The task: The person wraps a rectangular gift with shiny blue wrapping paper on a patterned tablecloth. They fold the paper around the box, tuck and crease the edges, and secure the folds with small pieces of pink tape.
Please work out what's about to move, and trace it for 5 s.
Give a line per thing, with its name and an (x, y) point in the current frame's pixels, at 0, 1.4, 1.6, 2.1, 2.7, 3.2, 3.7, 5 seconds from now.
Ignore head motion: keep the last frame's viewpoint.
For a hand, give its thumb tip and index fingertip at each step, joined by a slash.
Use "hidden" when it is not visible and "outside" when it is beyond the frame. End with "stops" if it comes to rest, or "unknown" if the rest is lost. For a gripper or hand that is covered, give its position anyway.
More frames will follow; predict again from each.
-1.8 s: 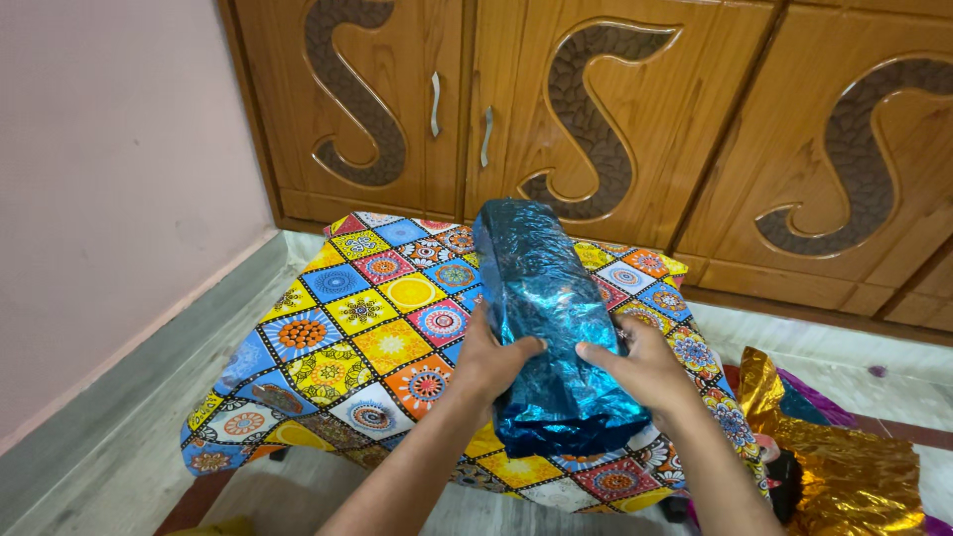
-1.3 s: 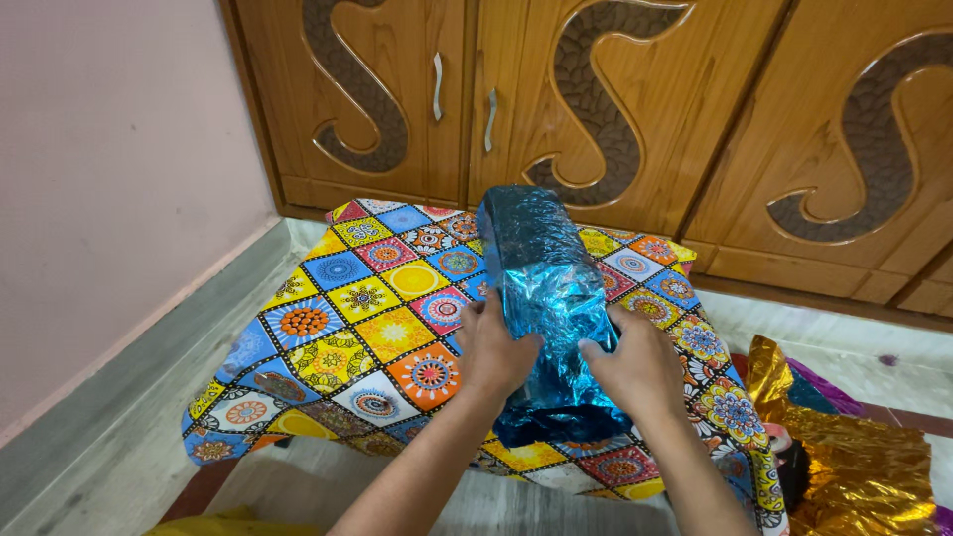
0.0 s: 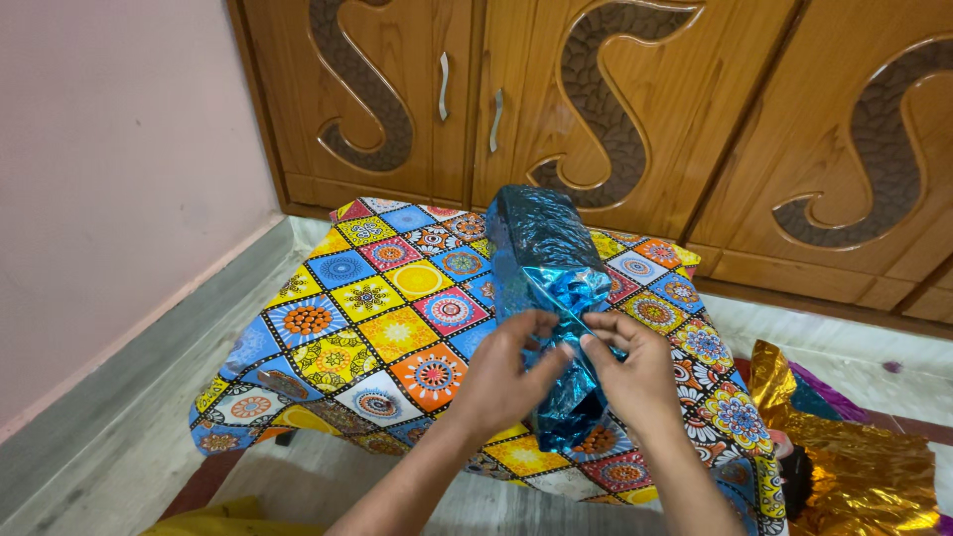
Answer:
box wrapped in shiny blue paper: (546, 287) (542, 282) (539, 280) (543, 276) (547, 274) (545, 270) (558, 265) (530, 268)
left hand: (567, 356)/(549, 324) (556, 366)/(554, 346) (551, 354)/(543, 340) (563, 371)/(576, 333) (542, 352)/(573, 324) (529, 375)/(581, 302) (582, 346)/(624, 304) (569, 366)/(622, 317)
right hand: (583, 341)/(583, 321) (579, 371)/(571, 339) (555, 428)/(568, 344) (570, 371)/(579, 351) (594, 381)/(595, 361) (576, 355)/(581, 354) (609, 357)/(604, 348) (611, 382)/(615, 370)

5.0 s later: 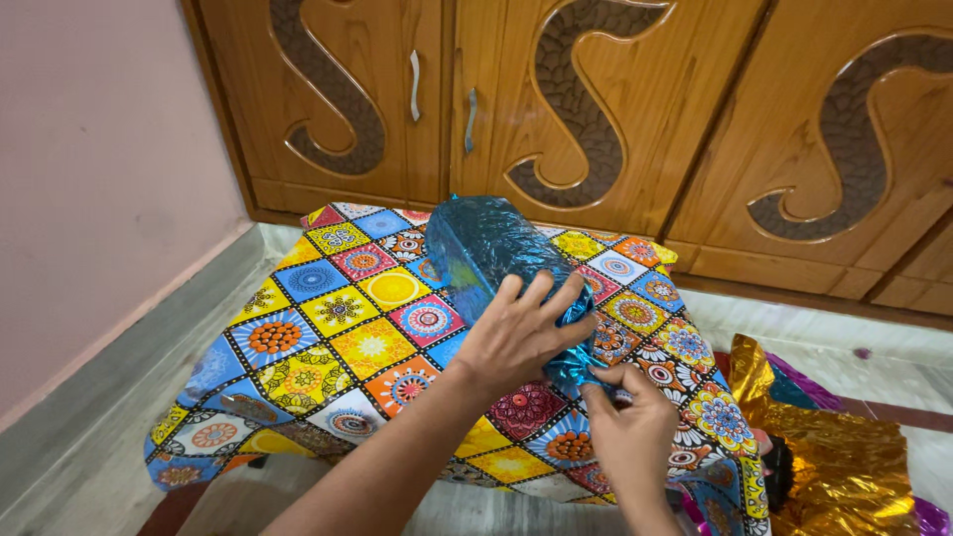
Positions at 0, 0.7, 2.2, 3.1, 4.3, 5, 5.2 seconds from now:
shiny pink ribbon strip: hidden hidden hidden hidden hidden (640, 352) (579, 262)
left hand: (546, 371)/(596, 320) (572, 347)/(627, 317) (577, 340)/(581, 317) (564, 342)/(567, 329) (575, 347)/(574, 337) (580, 349)/(587, 337) (577, 351)/(585, 337)
right hand: (588, 385)/(592, 373) (544, 389)/(574, 356) (601, 371)/(606, 351) (689, 403)/(688, 393) (821, 478)/(831, 477) (629, 250)/(633, 247) (582, 255)/(583, 248)

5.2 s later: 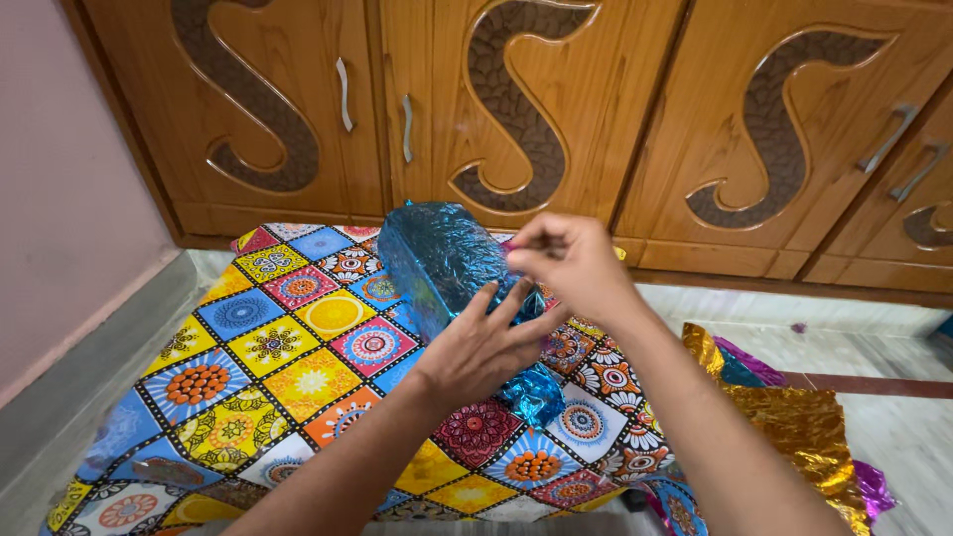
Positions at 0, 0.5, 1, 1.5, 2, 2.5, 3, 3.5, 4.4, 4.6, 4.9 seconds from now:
shiny pink ribbon strip: (514, 268) (501, 293) (603, 269) (504, 288) (531, 328) (523, 334) (516, 334) (513, 320) (497, 340) stops
left hand: (520, 359)/(528, 343) (520, 359)/(530, 338) (517, 372)/(523, 365) (513, 376)/(531, 360) (507, 369)/(518, 354) (505, 369)/(516, 348) (500, 365)/(501, 358) (505, 366)/(508, 340) (457, 387)/(458, 382) (478, 391)/(475, 385) (502, 394)/(499, 387)
right hand: (516, 261)/(517, 254) (499, 282)/(500, 277) (624, 264)/(629, 254) (505, 290)/(522, 302) (542, 359)/(536, 330) (535, 359)/(543, 358) (529, 397)/(527, 346) (513, 395)/(512, 351) (526, 373)/(520, 348) (523, 364)/(521, 346) (516, 355)/(519, 344)

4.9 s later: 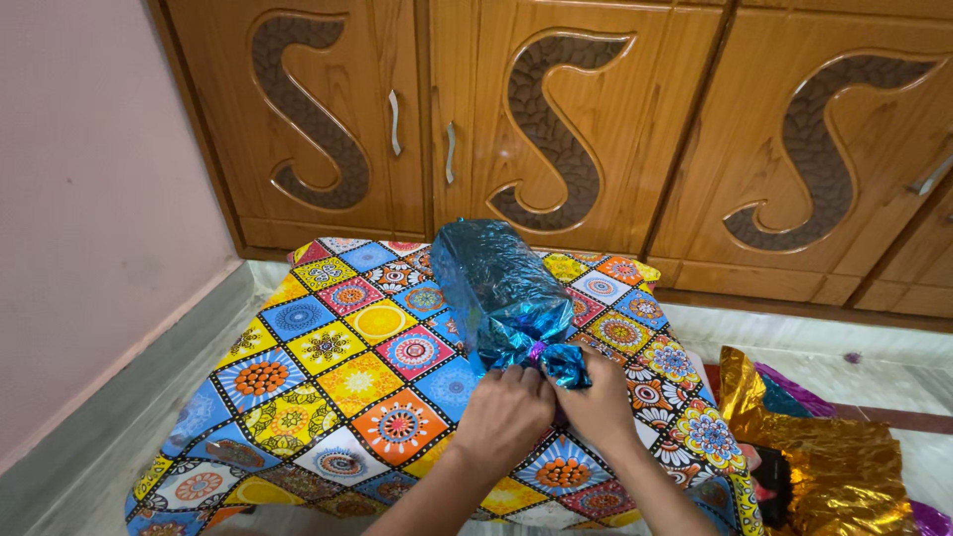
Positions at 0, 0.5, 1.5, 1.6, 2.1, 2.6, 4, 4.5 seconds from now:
shiny pink ribbon strip: (536, 351) (530, 351) (568, 377) (577, 376) (570, 359) (575, 353) (565, 335) hidden
left hand: (534, 406)/(532, 400) (527, 430)/(550, 401) (523, 380)/(532, 338) (520, 381)/(531, 337) (531, 390)/(538, 386) (543, 384)/(549, 376) (535, 382)/(561, 346) (544, 365)/(556, 348)
right hand: (549, 369)/(553, 359) (538, 375)/(553, 365) (548, 376)/(550, 365) (555, 374)/(562, 376) (573, 361)/(563, 355) (579, 355)/(572, 341) (563, 393)/(562, 388) (513, 412)/(503, 397)

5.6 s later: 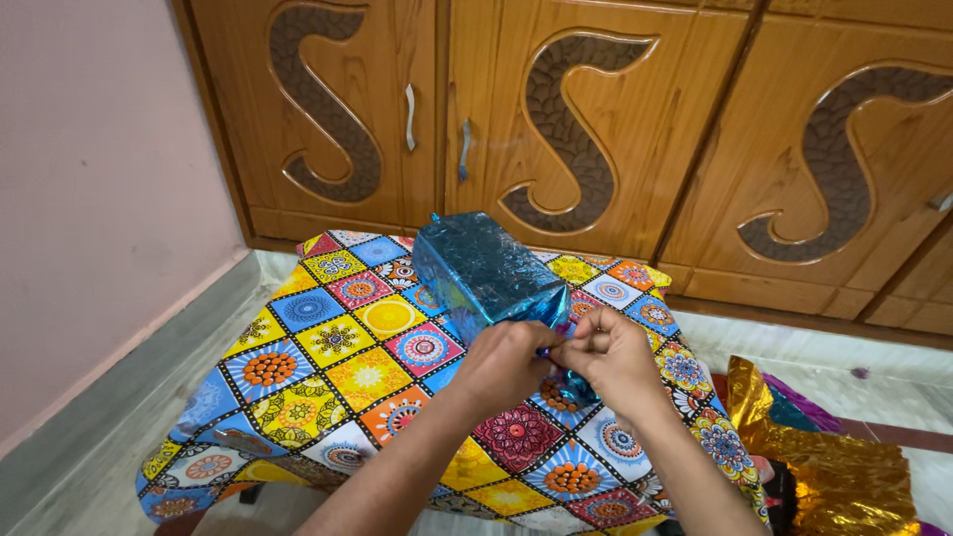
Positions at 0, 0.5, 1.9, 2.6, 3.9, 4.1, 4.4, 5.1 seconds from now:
shiny pink ribbon strip: (563, 333) (563, 333) (543, 355) (561, 353) (620, 335) (617, 338) (620, 342) (546, 350)
left hand: (548, 365)/(561, 347) (553, 359)/(560, 348) (538, 344)/(534, 341) (550, 358)/(547, 352) (598, 344)/(621, 309) (600, 337)/(616, 308) (605, 367)/(590, 348) (542, 345)/(532, 349)
right hand: (561, 352)/(576, 341) (570, 349)/(579, 332) (550, 358)/(547, 354) (563, 342)/(563, 351) (610, 352)/(612, 346) (615, 348)/(617, 345) (610, 350)/(609, 348) (540, 367)/(537, 359)

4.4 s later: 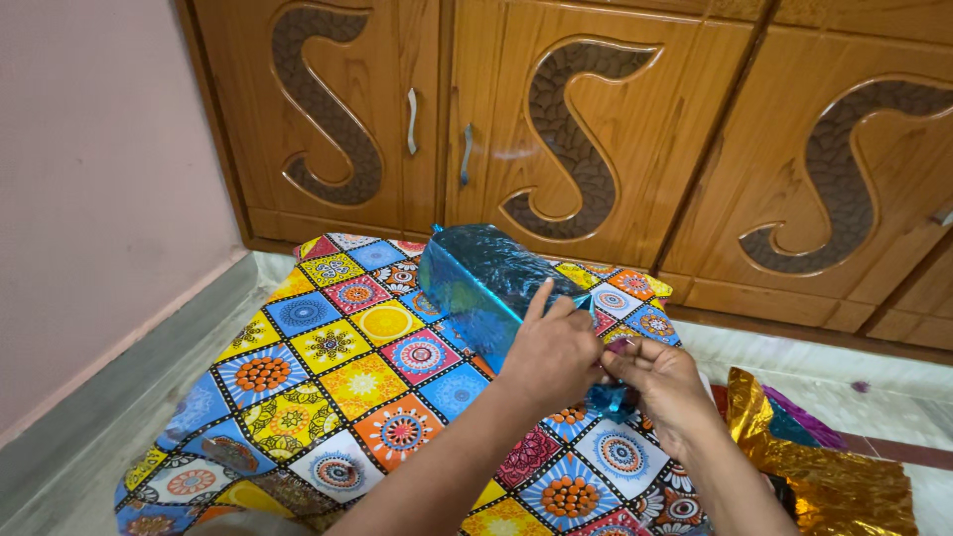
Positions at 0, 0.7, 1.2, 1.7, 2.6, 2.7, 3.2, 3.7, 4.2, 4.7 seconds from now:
shiny pink ribbon strip: (616, 350) (542, 358) (527, 378) (520, 379) (518, 396) (519, 394) (508, 374) (519, 382) (524, 384) (526, 364)
left hand: (602, 375)/(586, 356) (538, 353)/(528, 357) (519, 382)/(523, 374) (519, 406)/(517, 403) (511, 405)/(507, 402) (504, 411)/(507, 409) (497, 364)/(494, 360) (512, 354)/(506, 351) (523, 356)/(517, 350) (524, 356)/(519, 350)
right hand: (607, 358)/(605, 356) (535, 374)/(533, 366) (551, 366)/(540, 358) (529, 389)/(506, 374) (522, 392)/(518, 389) (520, 388)/(519, 390) (516, 377)/(521, 386) (538, 382)/(535, 386) (538, 395)/(528, 391) (523, 386)/(521, 375)

